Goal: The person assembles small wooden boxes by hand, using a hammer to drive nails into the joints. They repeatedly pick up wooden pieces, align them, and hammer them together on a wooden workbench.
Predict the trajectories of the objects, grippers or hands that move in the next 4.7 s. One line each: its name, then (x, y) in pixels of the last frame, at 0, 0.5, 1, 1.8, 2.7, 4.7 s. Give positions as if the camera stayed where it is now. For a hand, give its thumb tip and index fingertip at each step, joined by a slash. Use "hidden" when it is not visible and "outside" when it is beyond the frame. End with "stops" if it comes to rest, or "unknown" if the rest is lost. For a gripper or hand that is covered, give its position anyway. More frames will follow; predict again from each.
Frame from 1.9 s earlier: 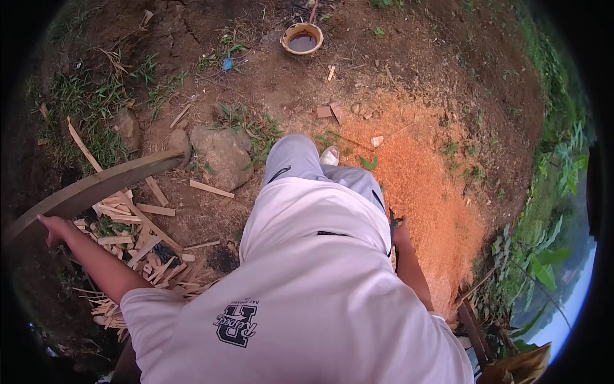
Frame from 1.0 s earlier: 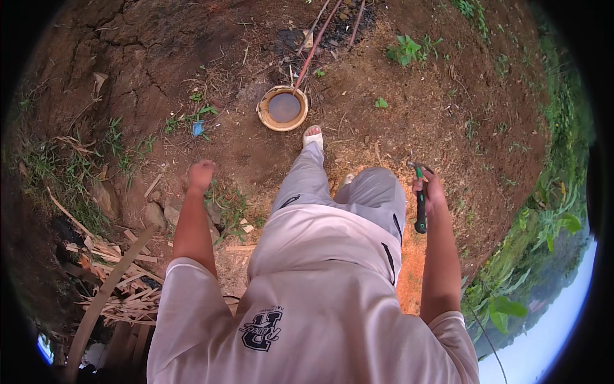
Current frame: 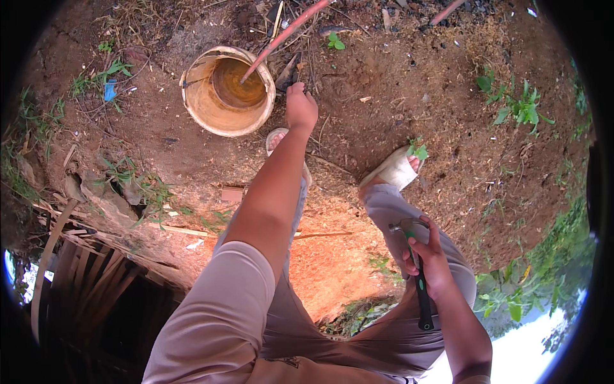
claw hammer with green and black handle: (418, 269) (415, 275) (411, 274) (561, 252) (116, 171) (107, 281)
left hand: (308, 93)/(302, 84) (309, 87)/(306, 88) (342, 129)/(337, 127) (161, 285)/(165, 283) (310, 303)/(313, 302) (190, 362)/(190, 361)
right hand: (413, 242)/(420, 220) (410, 247)/(416, 226) (412, 241)/(415, 229) (570, 215)/(562, 223) (143, 143)/(124, 110) (115, 269)/(114, 262)

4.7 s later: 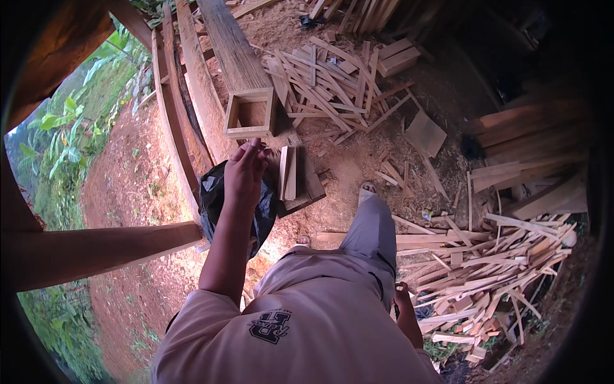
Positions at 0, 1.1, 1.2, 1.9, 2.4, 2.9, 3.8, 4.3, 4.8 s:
claw hammer with green and black handle: (396, 305) (449, 184) (441, 173) (348, 81) (255, 90) (240, 94) (238, 85) stops
left hand: (251, 143)/(255, 143) (232, 183)/(235, 181) (234, 180)/(237, 176) (233, 220)/(235, 214) (315, 248)/(312, 243) (343, 236)/(339, 233) (278, 140)/(277, 139) (310, 166)/(309, 163) (307, 177)/(307, 174)
right hand: (391, 289)/(400, 282) (433, 178)/(435, 165) (435, 179)/(436, 168) (330, 77)/(332, 79) (240, 96)/(240, 99) (241, 102)/(237, 101) (290, 111)/(278, 110) (259, 137)/(264, 126) (263, 133)/(267, 123)

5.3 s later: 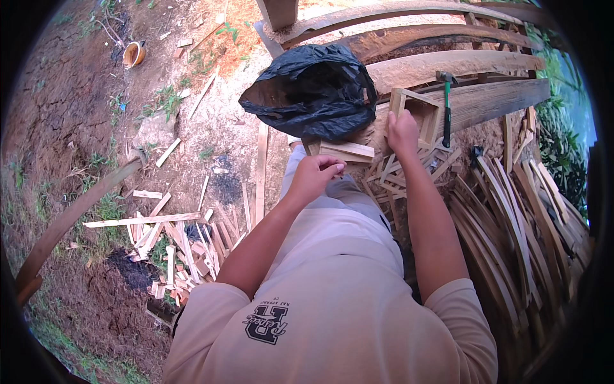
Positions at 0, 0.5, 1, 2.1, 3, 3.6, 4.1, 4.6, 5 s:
left hand: (341, 166)/(343, 165) (359, 150)/(362, 146) (395, 77)/(394, 73) (402, 86)/(399, 81) (396, 85)/(394, 81) (413, 94)/(412, 90) stops
right hand: (391, 112)/(399, 118) (388, 111)/(396, 118) (384, 113)/(393, 119) (380, 113)/(387, 117) (376, 114)/(383, 117) (375, 113)/(379, 116) stops

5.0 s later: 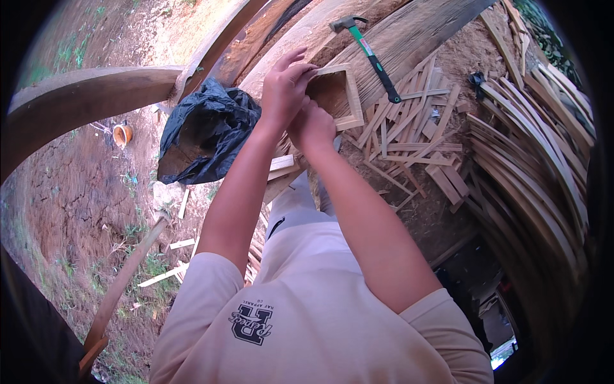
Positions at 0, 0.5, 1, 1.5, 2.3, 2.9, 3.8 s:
left hand: (313, 71)/(314, 66) (323, 74)/(321, 72) (319, 77)/(316, 74) (221, 130)/(218, 128) (221, 105)/(219, 104) (187, 115)/(196, 116) (281, 115)/(286, 106)
right hand: (296, 111)/(304, 109) (296, 115)/(304, 116) (302, 116)/(311, 109) (303, 105)/(317, 104) (305, 105)/(319, 104) (304, 103)/(318, 102) (295, 110)/(307, 108)

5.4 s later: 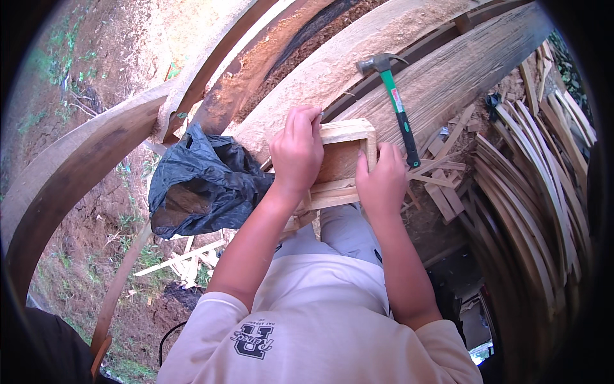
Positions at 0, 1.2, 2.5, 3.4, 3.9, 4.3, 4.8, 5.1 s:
small square wooden box: (338, 164) (345, 136) (331, 135) (330, 136) (331, 136) (331, 135) (333, 134) (340, 136)
small metal nail: hidden (242, 127) (299, 110) (298, 110) (298, 111) (305, 114) (308, 111) (311, 110)
left hand: (314, 116)/(316, 112) (238, 133)/(241, 127) (302, 114)/(302, 108) (300, 115)/(301, 108) (301, 114)/(302, 110) (303, 115)/(305, 111) (306, 113)/(306, 111) (308, 111)/(309, 108)
right hand: (361, 157)/(377, 150) (363, 109)/(374, 104) (352, 107)/(363, 101) (351, 107)/(362, 101) (351, 107)/(362, 101) (350, 106)/(361, 101) (349, 108)/(361, 100) (393, 93)/(405, 87)

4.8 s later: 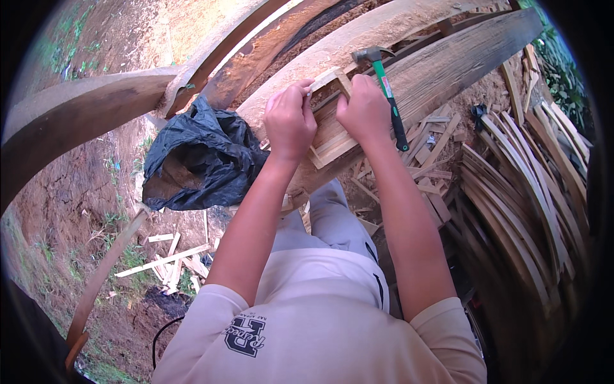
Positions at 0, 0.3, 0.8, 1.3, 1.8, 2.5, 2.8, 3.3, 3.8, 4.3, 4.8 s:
claw hammer with green and black handle: (390, 97) (390, 97) (404, 103) (360, 136) (354, 132) (395, 126) (380, 105) (397, 139) (403, 159) (370, 177) (378, 175)
small square wooden box: (329, 117) (336, 117) (334, 117) (334, 121) (331, 119) (335, 115) (335, 115) (355, 144) (356, 147) stops
left hand: (307, 95)/(307, 92) (309, 94)/(310, 89) (312, 92)/(313, 88) (314, 93)/(316, 85) (315, 92)/(316, 85) (311, 91)/(310, 90) (311, 91)/(310, 87) (339, 122)/(340, 115) stops
right hand: (344, 97)/(355, 90) (384, 84)/(395, 80) (395, 102)/(398, 101) (361, 150)/(363, 126) (354, 148)/(359, 127) (364, 119)/(395, 106) (360, 116)/(377, 102) (379, 145)/(390, 140) (392, 166)/(396, 156) (366, 188)/(372, 170) (370, 186)/(377, 170)

